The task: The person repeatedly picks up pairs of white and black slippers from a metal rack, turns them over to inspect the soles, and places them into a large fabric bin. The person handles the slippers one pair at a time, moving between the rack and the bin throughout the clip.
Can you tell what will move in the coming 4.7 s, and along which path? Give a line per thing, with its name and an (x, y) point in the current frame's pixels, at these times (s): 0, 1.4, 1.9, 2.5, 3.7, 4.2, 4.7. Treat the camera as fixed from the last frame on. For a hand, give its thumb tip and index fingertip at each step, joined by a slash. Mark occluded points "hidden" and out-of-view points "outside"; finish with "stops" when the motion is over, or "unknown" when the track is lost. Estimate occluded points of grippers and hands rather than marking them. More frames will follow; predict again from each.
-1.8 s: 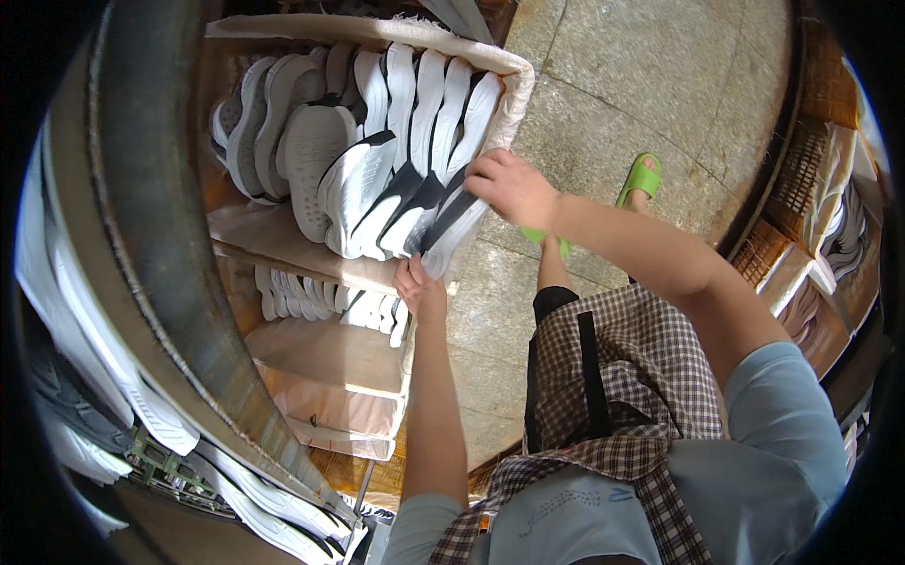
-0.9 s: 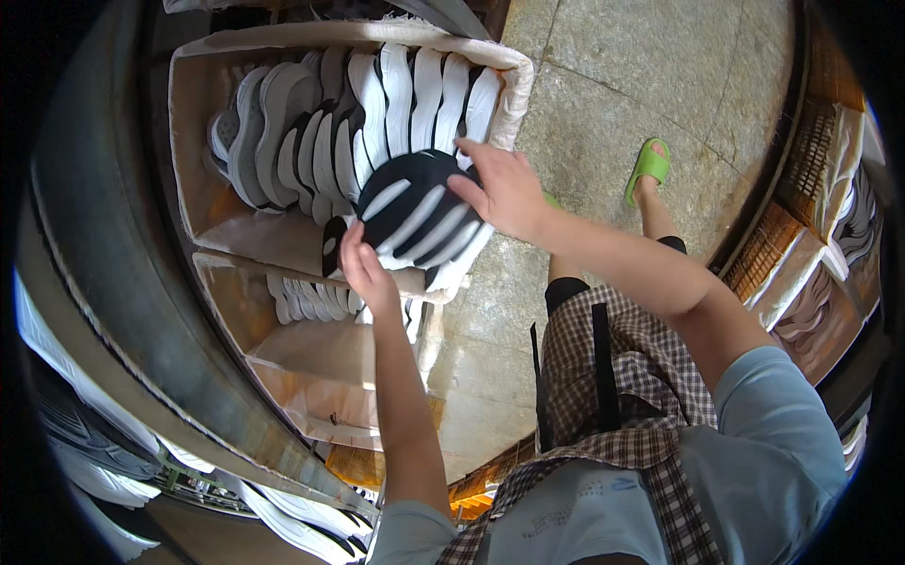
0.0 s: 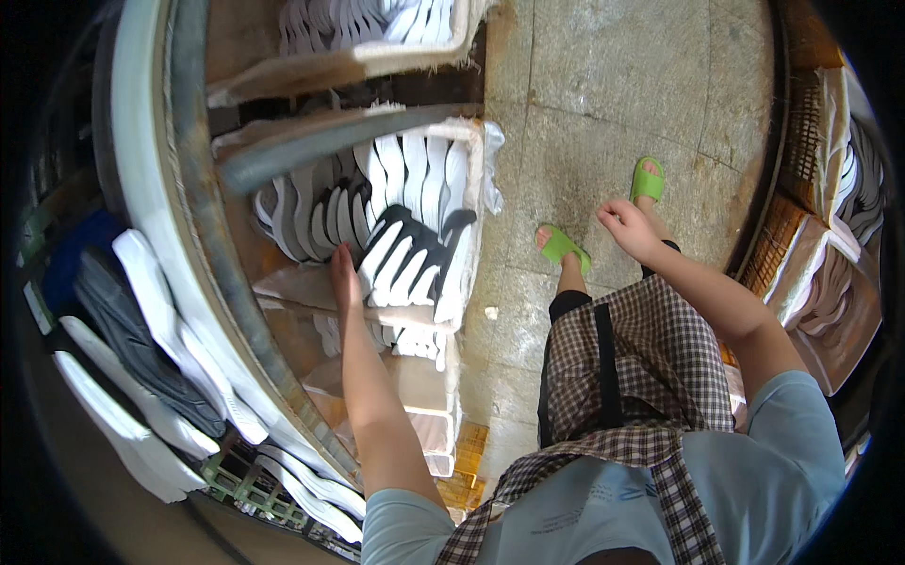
right hand: (600, 218)/(603, 216) (742, 16)/(741, 17) outside outside unknown

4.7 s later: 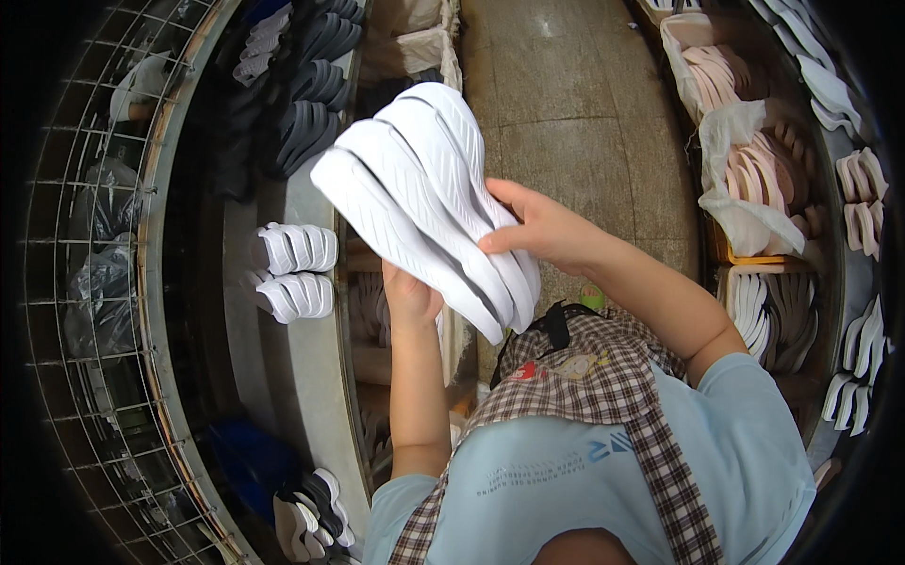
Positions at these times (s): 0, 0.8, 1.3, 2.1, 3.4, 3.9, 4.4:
pair of white soles: (403, 229) (440, 265) (430, 260) (386, 293) (377, 291) (464, 272) (330, 350)
pair of white soles: (460, 198) (486, 234) (479, 226) (506, 187) (487, 231) (497, 250) (344, 226)
left hand: (405, 235)/(409, 202) (422, 235)/(445, 212) (424, 261)/(428, 224) (366, 308)/(409, 239) (363, 279)/(410, 234) (462, 268)/(462, 248) (310, 353)/(324, 342)
right hand: (482, 247)/(462, 193) (498, 214)/(475, 201) (523, 236)/(511, 222) (559, 185)/(503, 161) (526, 228)/(477, 204) (496, 270)/(483, 204) (355, 220)/(354, 177)

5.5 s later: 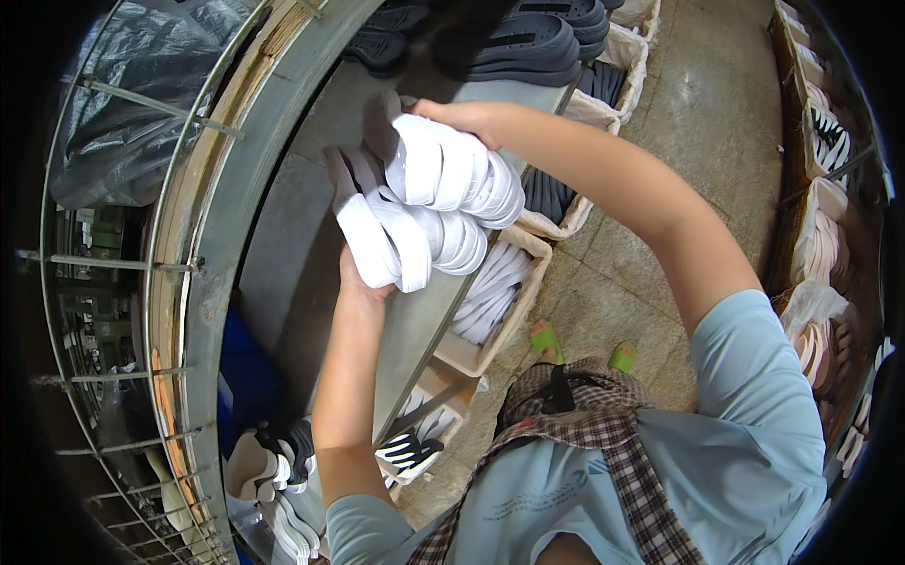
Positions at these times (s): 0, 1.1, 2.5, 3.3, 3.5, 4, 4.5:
pair of white soles: (376, 233) (445, 270) (498, 222) (498, 222) (498, 222) hidden hidden
pair of white soles: (421, 158) (645, 315) (593, 306) (410, 285) (401, 249) (426, 243) hidden
stack of white soles: (445, 240) (442, 233) (454, 216) (454, 216) (454, 216) hidden hidden
stack of white soles: (481, 184) (598, 294) (590, 341) (430, 307) (399, 225) (420, 224) hidden
left hand: (365, 203)/(390, 188) (438, 261)/(405, 247) (515, 268)/(487, 233) (419, 323)/(389, 315) (392, 269)/(369, 252) (429, 263)/(404, 234) (508, 302)/(490, 279)
right hand: (402, 113)/(398, 148) (663, 311)/(653, 317) (615, 314)/(597, 289) (636, 268)/(633, 263) (620, 307)/(618, 305) (586, 320)/(585, 319) (657, 307)/(656, 305)

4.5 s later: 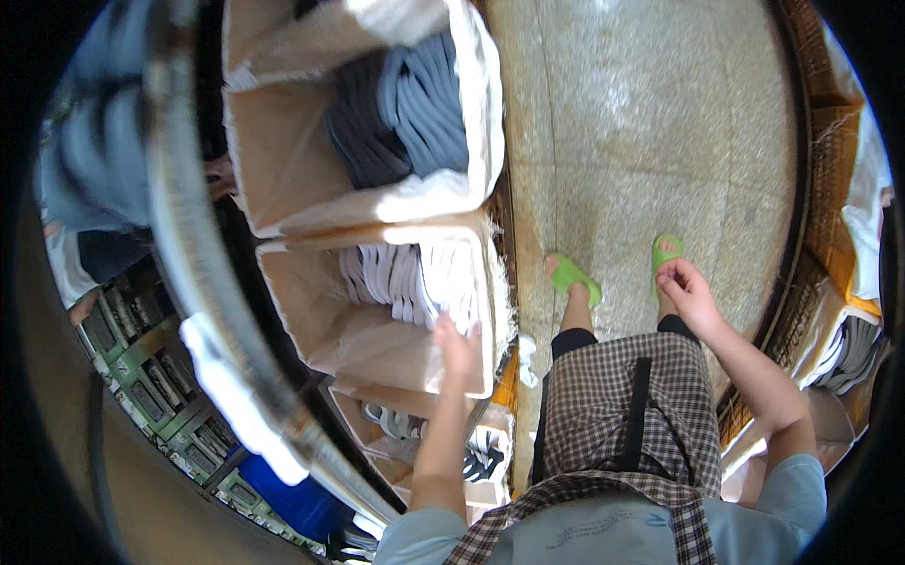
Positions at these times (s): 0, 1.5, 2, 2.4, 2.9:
stack of dark gray soles: hidden (166, 223) (133, 180) (99, 184) hidden
left hand: (475, 326)/(444, 311) (175, 258)/(183, 249) (142, 181)/(157, 178) (109, 210)/(116, 193) unknown
right hand: (659, 280)/(659, 276) outside outside outside unknown

